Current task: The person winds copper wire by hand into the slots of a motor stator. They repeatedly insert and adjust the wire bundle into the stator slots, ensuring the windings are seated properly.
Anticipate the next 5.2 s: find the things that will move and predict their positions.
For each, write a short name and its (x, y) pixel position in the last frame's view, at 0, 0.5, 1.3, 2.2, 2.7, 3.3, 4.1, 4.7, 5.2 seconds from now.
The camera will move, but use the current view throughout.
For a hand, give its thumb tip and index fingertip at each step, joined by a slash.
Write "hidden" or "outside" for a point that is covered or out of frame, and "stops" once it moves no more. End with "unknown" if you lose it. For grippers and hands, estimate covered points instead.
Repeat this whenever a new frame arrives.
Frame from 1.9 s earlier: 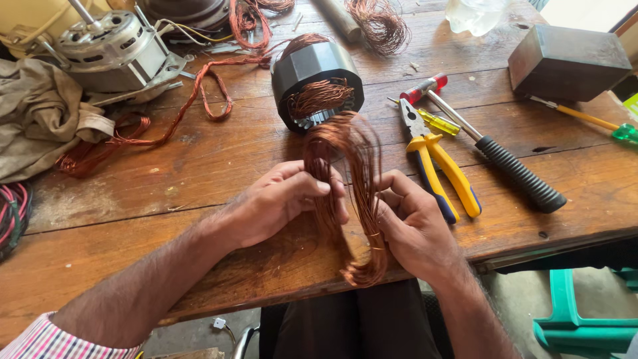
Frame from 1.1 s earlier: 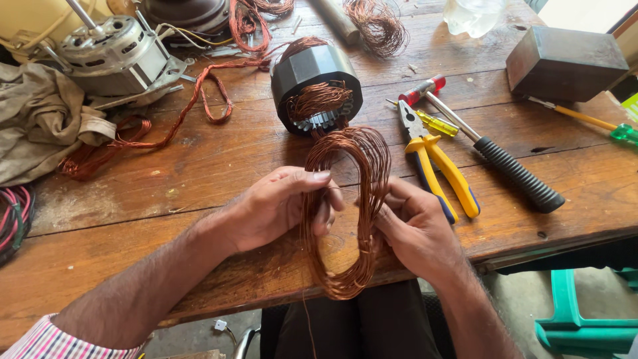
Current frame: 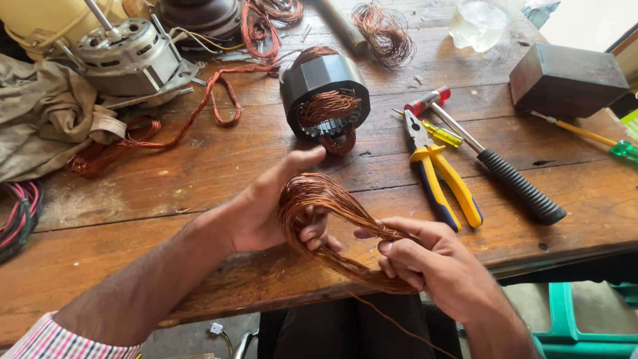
copper wire coil loop: (344, 227) (364, 222) (364, 216) (388, 211) (382, 197) (376, 214) (371, 198) (368, 196) (366, 194)
left hand: (320, 149)/(339, 198) (338, 210)/(343, 212) (334, 177)/(323, 207) (346, 182)/(360, 181) (354, 184)/(369, 187) (357, 183)/(370, 182) (357, 207)/(371, 200) (351, 198)/(368, 208) (344, 186)/(360, 193)
right hand: (389, 250)/(366, 236) (417, 234)/(407, 214) (411, 218)/(392, 195) (498, 244)/(491, 207) (358, 218)/(365, 216) (390, 265)/(398, 251) (376, 243)/(375, 222) (378, 241)/(371, 227) (374, 242)/(365, 234)

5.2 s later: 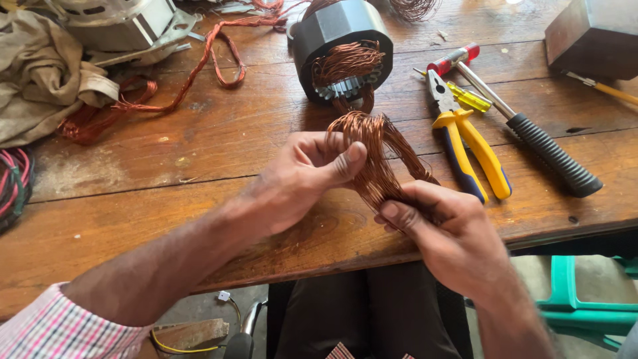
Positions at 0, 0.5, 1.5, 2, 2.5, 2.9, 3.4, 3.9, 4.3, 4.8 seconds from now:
copper wire coil loop: (382, 165) (384, 164) (391, 167) (385, 174) (385, 176) (391, 176) (369, 164) (365, 159) stops
left hand: (360, 155)/(376, 163) (362, 174)/(368, 175) (363, 161)/(386, 154) (355, 140)/(378, 167) (350, 156)/(375, 169) (361, 162)/(373, 188) (338, 131)/(349, 144) (324, 122)/(341, 129) (337, 161)/(348, 169) (336, 151)/(353, 167)
right hand: (388, 214)/(378, 206) (360, 198)/(371, 182) (405, 214)/(414, 198) (381, 218)/(388, 205) (385, 224)/(378, 222) (382, 212)/(382, 202) (378, 216)/(385, 198) (364, 220)/(370, 205) (364, 217)/(367, 205) (364, 217)/(359, 194)

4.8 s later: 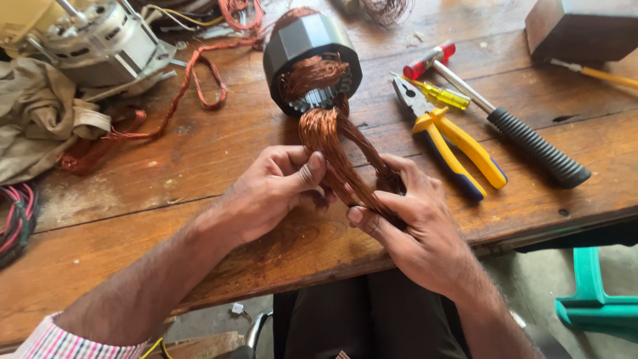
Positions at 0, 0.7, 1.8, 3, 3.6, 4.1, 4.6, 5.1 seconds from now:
copper wire coil loop: (347, 162) (360, 142) (339, 161) (343, 171) (347, 167) (358, 168) (329, 163) (323, 164)
left hand: (319, 160)/(340, 174) (240, 77)/(253, 95) (334, 157)/(348, 158) (328, 134)/(332, 158) (330, 147)/(326, 127) (348, 147)/(362, 131) (368, 183)/(356, 118) (354, 158)/(337, 137)
right hand: (353, 223)/(349, 201) (355, 193)/(363, 178) (348, 221)/(374, 179) (359, 217)/(380, 180) (364, 216)/(378, 176) (356, 212)/(392, 121) (333, 209)/(362, 120) (338, 194)/(368, 131)

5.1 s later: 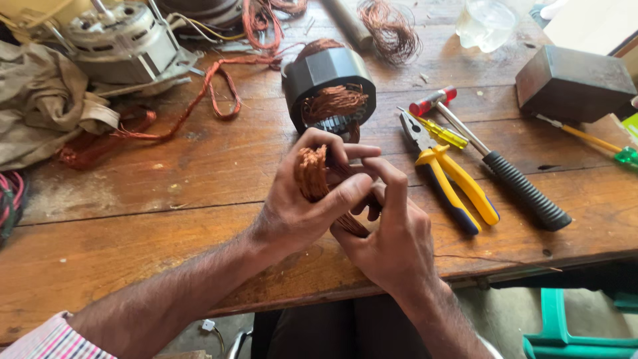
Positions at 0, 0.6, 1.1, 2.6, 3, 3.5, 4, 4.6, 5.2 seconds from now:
copper wire coil loop: (327, 184) (324, 195) (368, 183) (402, 187) (398, 187) (399, 184) (410, 185) (404, 183) (396, 185)
left hand: (360, 182)/(345, 160) (325, 155)/(331, 172) (356, 210)/(342, 181) (338, 202)/(342, 191) (336, 212)/(347, 193) (340, 216)/(353, 182) (356, 210)/(356, 182) (353, 213)/(363, 188) (349, 219)/(337, 200)
right hand: (336, 215)/(373, 158) (324, 227)/(346, 174) (362, 211)/(397, 172) (361, 210)/(372, 202) (358, 214)/(372, 202) (365, 211)/(374, 198) (392, 195)/(398, 188) (375, 206)/(376, 196) (361, 220)/(363, 213)

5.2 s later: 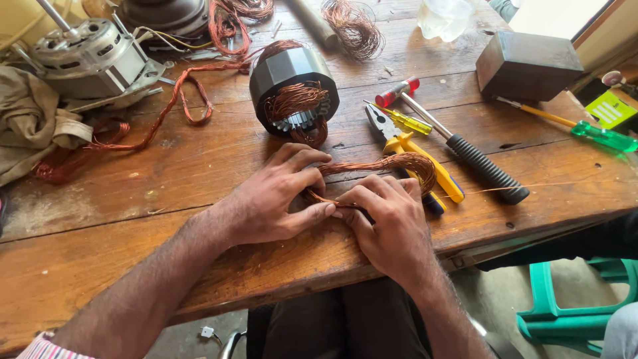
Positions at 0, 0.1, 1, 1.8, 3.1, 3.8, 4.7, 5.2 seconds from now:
copper wire coil loop: (371, 175) (372, 175) (367, 175) (364, 170) (345, 166) (340, 169) (345, 160) (331, 146)
left hand: (329, 211)/(316, 194) (329, 213)/(315, 197) (320, 212)/(321, 190) (307, 191)/(317, 177) (298, 161)/(299, 126) (304, 161)/(310, 130) (261, 112)/(267, 116) (253, 92)/(236, 61)
right hand: (340, 211)/(342, 204) (339, 210)/(342, 205) (342, 208)/(348, 199) (344, 207)/(347, 186) (346, 207)/(349, 193) (350, 211)/(357, 191) (351, 201)/(358, 187) (335, 192)/(341, 179)

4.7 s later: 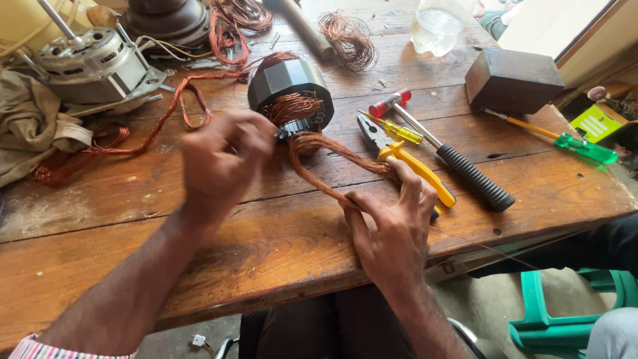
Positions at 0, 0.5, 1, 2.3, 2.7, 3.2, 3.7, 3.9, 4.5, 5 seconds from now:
copper wire coil loop: (339, 168) (326, 154) (345, 162) (368, 210) (322, 234) (310, 228) (328, 246) (331, 261) (341, 252) (366, 253)
black motor stator with copper windings: (290, 99) (290, 99) (288, 98) (293, 127) stops
left hand: (258, 120)/(264, 124) (250, 101)/(235, 70) (298, 154)/(251, 67) (350, 266)/(352, 232) (338, 228)/(357, 199) (315, 210)/(328, 194) (338, 232)/(360, 214) (335, 244)/(362, 228) (357, 218)/(364, 218) (360, 219)/(352, 264)
right hand: (345, 208)/(351, 194) (329, 198)/(335, 186) (349, 213)/(351, 195) (375, 278)/(379, 251) (308, 299)/(325, 278) (308, 292)/(324, 278) (352, 254)/(344, 245) (368, 255)/(345, 276) (364, 261)/(356, 274) (368, 272)/(368, 281)

